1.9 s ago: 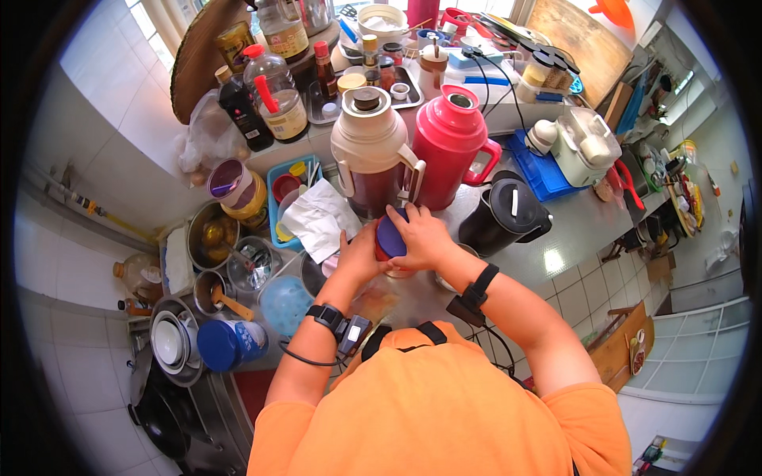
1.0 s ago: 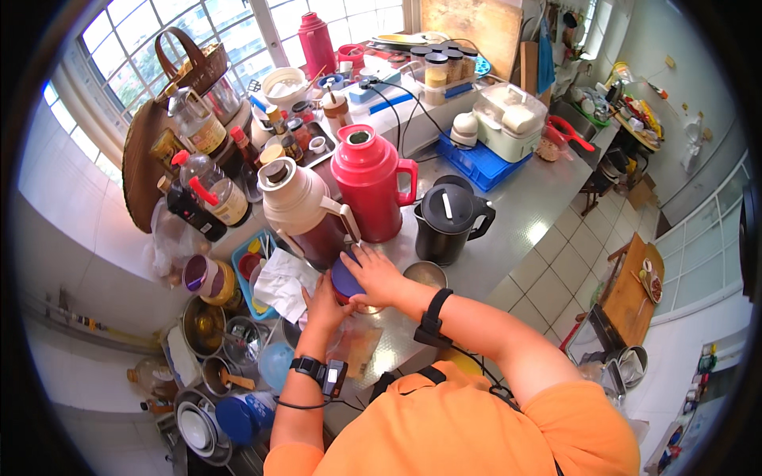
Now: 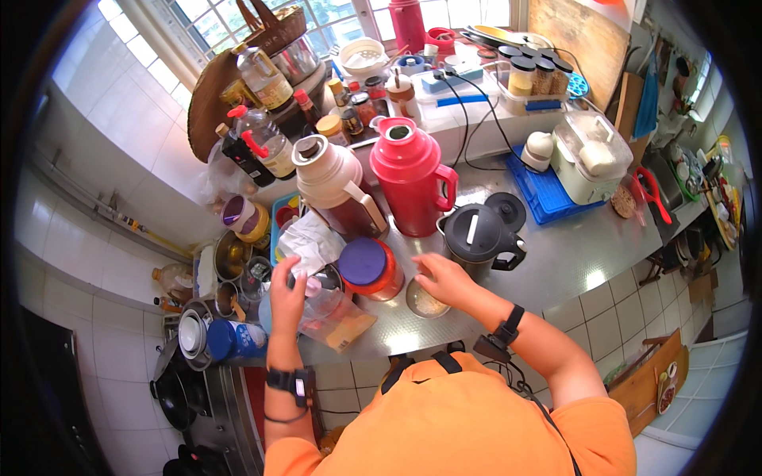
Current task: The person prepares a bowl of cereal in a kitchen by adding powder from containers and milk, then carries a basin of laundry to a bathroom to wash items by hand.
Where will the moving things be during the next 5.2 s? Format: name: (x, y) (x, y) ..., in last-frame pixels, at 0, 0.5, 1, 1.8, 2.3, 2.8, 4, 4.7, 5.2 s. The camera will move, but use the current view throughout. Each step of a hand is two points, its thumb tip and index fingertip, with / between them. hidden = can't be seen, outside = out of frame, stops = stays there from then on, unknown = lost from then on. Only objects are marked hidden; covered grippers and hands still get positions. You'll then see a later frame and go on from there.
small steel bowl of cereal: (427, 297) (427, 297) (427, 297) (437, 300) (519, 322) (569, 254) (575, 239) stops
black electric kettle: (476, 239) (476, 239) (476, 239) (476, 239) (476, 239) (476, 239) (432, 246) (420, 244) hidden
left hand: (303, 276)/(298, 263) (308, 146)/(303, 140) (301, 143)/(301, 138) (258, 279)/(268, 269) (273, 275)/(281, 264) (330, 289)/(331, 276) (368, 328)/(378, 324) (478, 321)/(476, 326) (620, 325)/(614, 328)
right hand: (418, 281)/(416, 261) (364, 203)/(369, 207) (365, 206)/(372, 204) (451, 310)/(460, 302) (534, 333)/(534, 323) (573, 270)/(576, 272) (457, 288)/(456, 272) (595, 343)/(592, 341) (621, 389)/(616, 388)

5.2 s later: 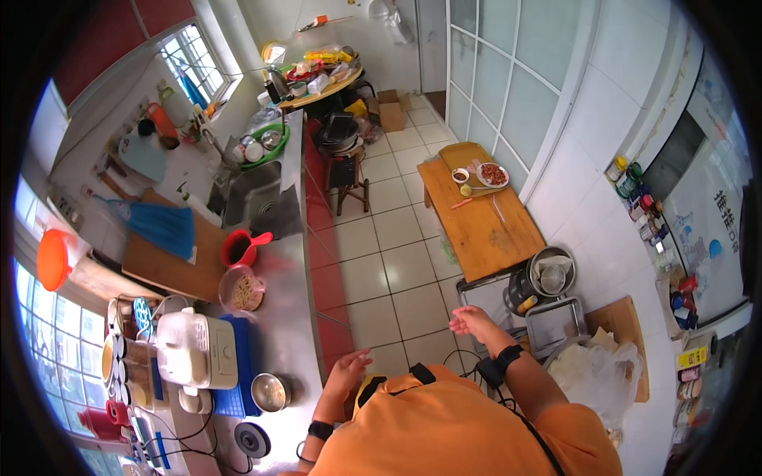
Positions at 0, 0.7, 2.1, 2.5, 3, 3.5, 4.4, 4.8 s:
white powder sachet: hidden hidden hidden hidden hidden (406, 215) (360, 175) (331, 165)
left hand: (363, 357)/(369, 353) (364, 256)/(365, 258) (339, 236)/(338, 237) (342, 238)/(342, 241) (342, 237)/(342, 238) (352, 234)/(352, 234) (361, 181)/(360, 178) (331, 172)/(329, 168)
right hand: (455, 312)/(453, 315) (456, 258)/(454, 260) (457, 243)/(465, 235) (450, 248)/(456, 242) (452, 238)/(459, 233) (416, 220)/(412, 214) (365, 172)/(364, 168) (340, 165)/(338, 159)

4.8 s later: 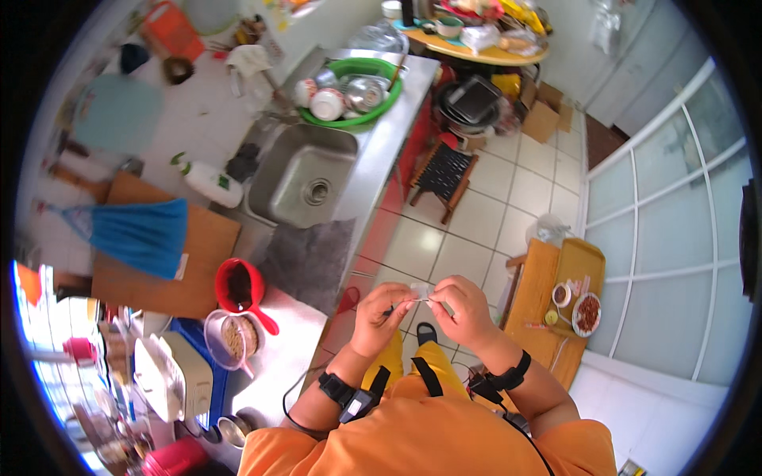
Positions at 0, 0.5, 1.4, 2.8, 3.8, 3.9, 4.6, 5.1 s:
white powder sachet: (420, 294) (325, 373) (253, 439) (264, 405) (257, 426) (260, 429) (253, 428) (253, 430)
left hand: (412, 304)/(414, 296) (325, 377)/(320, 371) (250, 433)/(253, 435) (258, 403)/(259, 399) (245, 415)/(247, 414) (244, 415)/(247, 415) (232, 408)/(237, 407) (227, 424)/(231, 421)
right hand: (433, 306)/(436, 300) (332, 370)/(333, 367) (246, 438)/(242, 436) (258, 396)/(257, 395) (240, 415)/(242, 411) (241, 418)/(239, 415) (243, 423)/(235, 424) (248, 412)/(245, 410)

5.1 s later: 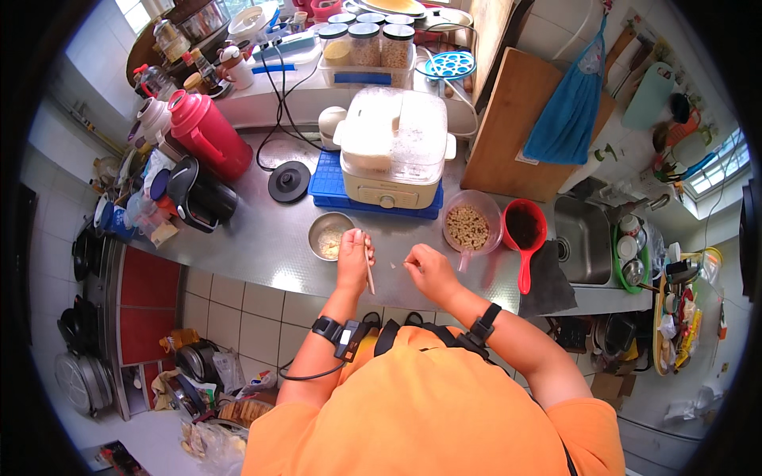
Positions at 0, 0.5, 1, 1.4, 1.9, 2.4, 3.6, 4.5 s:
white powder sachet: (369, 269) (341, 273) (339, 259) (343, 247) (353, 248) (348, 247) (355, 254) (355, 262)
left hand: (361, 231)/(364, 235) (316, 248)/(323, 249) (321, 235)/(326, 237) (329, 237)/(337, 242) (278, 263)/(270, 244) (279, 265)/(267, 239) unknown
right hand: (410, 266)/(412, 264) (408, 261)/(411, 260) (361, 268)/(370, 257) (343, 259)/(344, 265) (360, 248)/(348, 260) (357, 247)/(344, 261) (363, 253)/(352, 264) (358, 263)/(353, 270)

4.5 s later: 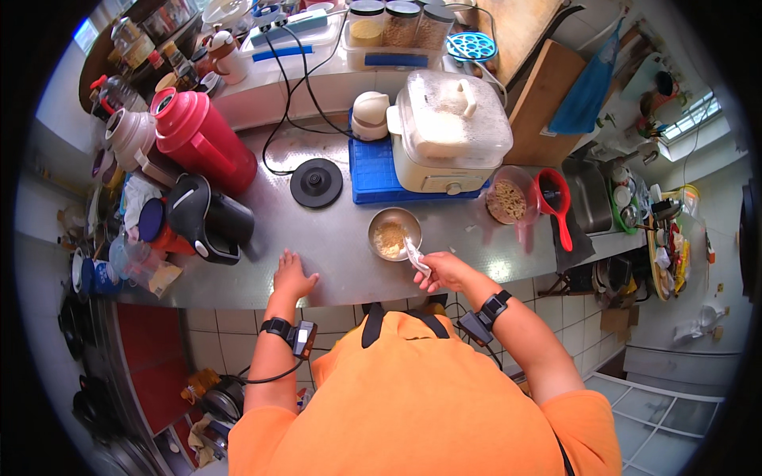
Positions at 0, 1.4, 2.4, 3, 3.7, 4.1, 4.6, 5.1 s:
white powder sachet: (416, 256) (402, 251) (375, 250) (368, 260) (477, 278) (548, 312) (578, 359) (578, 371)
left hand: (314, 277)/(293, 253) (400, 247)/(411, 254) (372, 243)/(384, 248) (368, 251)/(381, 258) (476, 279)/(476, 281) (544, 313)/(542, 311) (590, 322)/(585, 321) (605, 270)/(603, 271)
right hand: (421, 256)/(415, 265) (412, 265)/(420, 266) (456, 248)/(455, 246) (463, 237)/(464, 233) (487, 286)/(483, 281) (555, 317)/(551, 316) (582, 364)/(578, 364) (578, 374)/(575, 375)

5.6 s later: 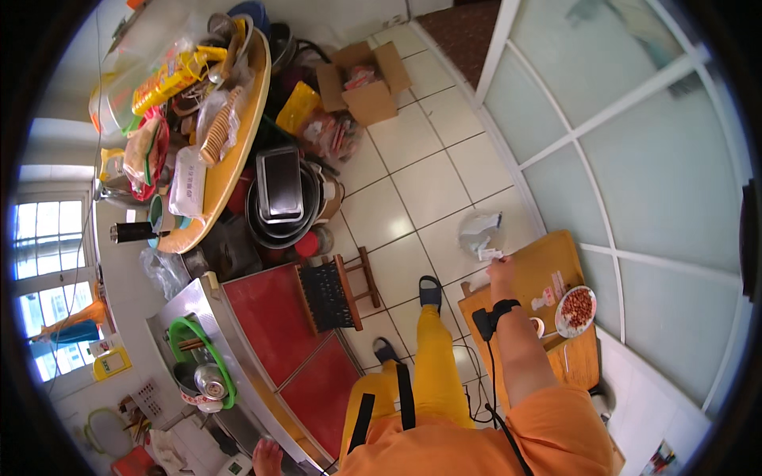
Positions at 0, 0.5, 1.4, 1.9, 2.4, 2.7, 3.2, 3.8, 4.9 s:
left hand: (259, 448)/(261, 439) (268, 453)/(278, 452) (351, 458)/(358, 453) outside/(441, 472) (475, 455)/(477, 451) (481, 467)/(484, 461) outside/(459, 472) outside outside
right hand: (493, 260)/(496, 261) (488, 245)/(492, 245) (483, 270)/(481, 268) (364, 337)/(363, 336) (313, 367)/(318, 365) (333, 370)/(337, 367) (337, 395)/(339, 392) (379, 422)/(381, 421) unknown

